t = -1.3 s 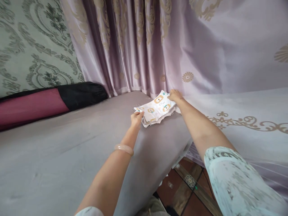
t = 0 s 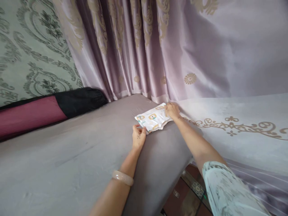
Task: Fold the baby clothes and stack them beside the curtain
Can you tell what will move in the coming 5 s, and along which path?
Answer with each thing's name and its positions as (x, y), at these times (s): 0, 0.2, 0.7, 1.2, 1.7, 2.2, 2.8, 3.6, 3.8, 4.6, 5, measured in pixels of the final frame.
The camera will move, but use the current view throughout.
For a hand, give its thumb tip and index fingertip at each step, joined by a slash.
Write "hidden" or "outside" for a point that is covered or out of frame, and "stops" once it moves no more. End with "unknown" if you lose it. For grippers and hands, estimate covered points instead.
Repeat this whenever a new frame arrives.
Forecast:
white baby shorts with orange lion print: (154, 118) (153, 118) (134, 137) stops
blue Pepsi T-shirt: outside outside outside outside outside outside outside outside outside (27, 155) (61, 145)
left hand: (145, 127)/(140, 124) (147, 128)/(144, 122) (147, 128)/(146, 125) (137, 130)/(136, 126) (110, 144)/(115, 142) (57, 171)/(62, 169) unknown
right hand: (165, 107)/(166, 106) (158, 108)/(159, 107) (157, 109)/(159, 107) (142, 119)/(142, 116) unknown

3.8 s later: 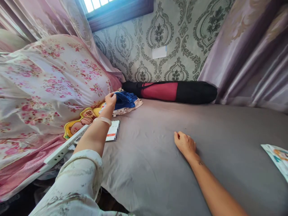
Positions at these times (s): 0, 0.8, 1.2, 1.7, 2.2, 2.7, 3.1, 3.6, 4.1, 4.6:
blue Pepsi T-shirt: (125, 100) (168, 116) (182, 122) (197, 148) (197, 147) (194, 147) (192, 148) (194, 150) (185, 112) (192, 117)
left hand: (115, 95)/(116, 94) (173, 101)/(172, 103) (184, 113)/(187, 109) (208, 126)/(206, 128) (207, 126)/(201, 128) (172, 134)/(172, 130) (172, 128)/(170, 130) (169, 122)/(166, 119) (158, 75)/(157, 75) (165, 76)/(162, 76)
right hand: (176, 134)/(177, 138) (176, 127)/(181, 121) (216, 119)/(209, 118) (235, 143)/(231, 146) (211, 132)/(209, 135) (213, 132)/(209, 133) (215, 137)/(209, 136) (240, 139)/(236, 138) (278, 72)/(267, 75) (269, 66)/(261, 72)

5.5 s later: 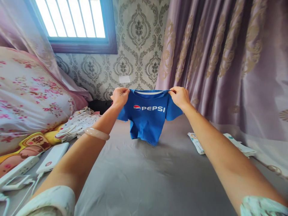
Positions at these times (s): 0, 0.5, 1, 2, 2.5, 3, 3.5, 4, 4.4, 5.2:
blue Pepsi T-shirt: (148, 116) (146, 120) hidden (148, 167) (145, 148) (145, 150) (145, 150) (143, 147) stops
left hand: (129, 90)/(129, 92) (123, 91)/(125, 91) (101, 94)/(103, 91) (132, 129)/(132, 131) (132, 121)/(132, 122) (134, 124)/(134, 125) (135, 124)/(134, 125) (127, 125)/(125, 128) (127, 127)/(125, 127) (119, 125)/(120, 126)
right hand: (169, 90)/(168, 92) (172, 89)/(170, 89) (189, 94)/(184, 93) (159, 131)/(160, 132) (155, 123)/(156, 124) unknown

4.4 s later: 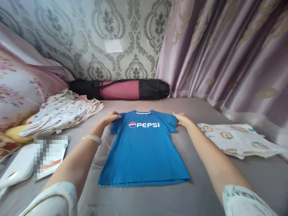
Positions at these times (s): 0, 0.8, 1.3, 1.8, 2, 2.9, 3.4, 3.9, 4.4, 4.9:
left hand: (123, 116)/(120, 116) (113, 114)/(114, 115) (113, 116)/(111, 116) (137, 116)/(137, 114) (137, 116)/(134, 111) (190, 186)/(184, 173) (171, 182)/(169, 172) (105, 183)/(100, 169) (103, 181)/(108, 166) (96, 184)/(106, 171)
right hand: (171, 113)/(172, 116) (174, 116)/(174, 116) (177, 118)/(178, 119) (150, 118)/(151, 113) (152, 116)/(152, 111) (173, 132)/(170, 131) (179, 142)/(174, 141) (185, 178)/(181, 176) (182, 169)/(179, 169) (194, 176)/(183, 171)

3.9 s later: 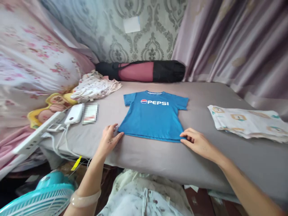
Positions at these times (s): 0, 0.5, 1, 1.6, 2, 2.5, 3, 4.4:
left hand: (122, 132)/(119, 125) (121, 131)/(124, 123) (117, 130)/(123, 125) (116, 134)/(121, 134) (140, 121)/(145, 118) (142, 113)/(139, 107) (130, 126)/(132, 118) (149, 96)/(146, 92)
right hand: (182, 139)/(180, 139) (181, 134)/(179, 134) (190, 138)/(182, 136) (187, 146)/(177, 147) (164, 123)/(160, 121) (165, 116)/(170, 111) (170, 134)/(171, 124) (158, 96)/(163, 93)

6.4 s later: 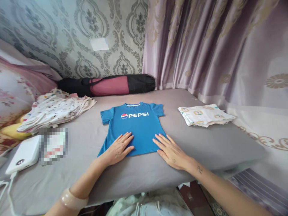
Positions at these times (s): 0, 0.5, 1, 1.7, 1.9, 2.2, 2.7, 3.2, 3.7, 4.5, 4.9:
left hand: (132, 149)/(134, 137) (108, 147)/(111, 137) (140, 117)/(143, 113) (151, 108)/(150, 105) (151, 108)/(150, 105) (161, 108)/(158, 106) (167, 111)/(163, 108) (164, 110)/(163, 109) (154, 101)/(154, 102) (143, 107)/(143, 105) (143, 111)/(141, 105)
right hand: (159, 151)/(153, 140) (163, 152)/(157, 142) (154, 138)/(153, 129) (155, 138)/(154, 130) (155, 138)/(154, 130) (167, 130)/(166, 131) (164, 135)/(166, 138) (162, 136)/(163, 134) (163, 139)/(160, 131) (158, 145)/(151, 146) (156, 146)/(152, 146)

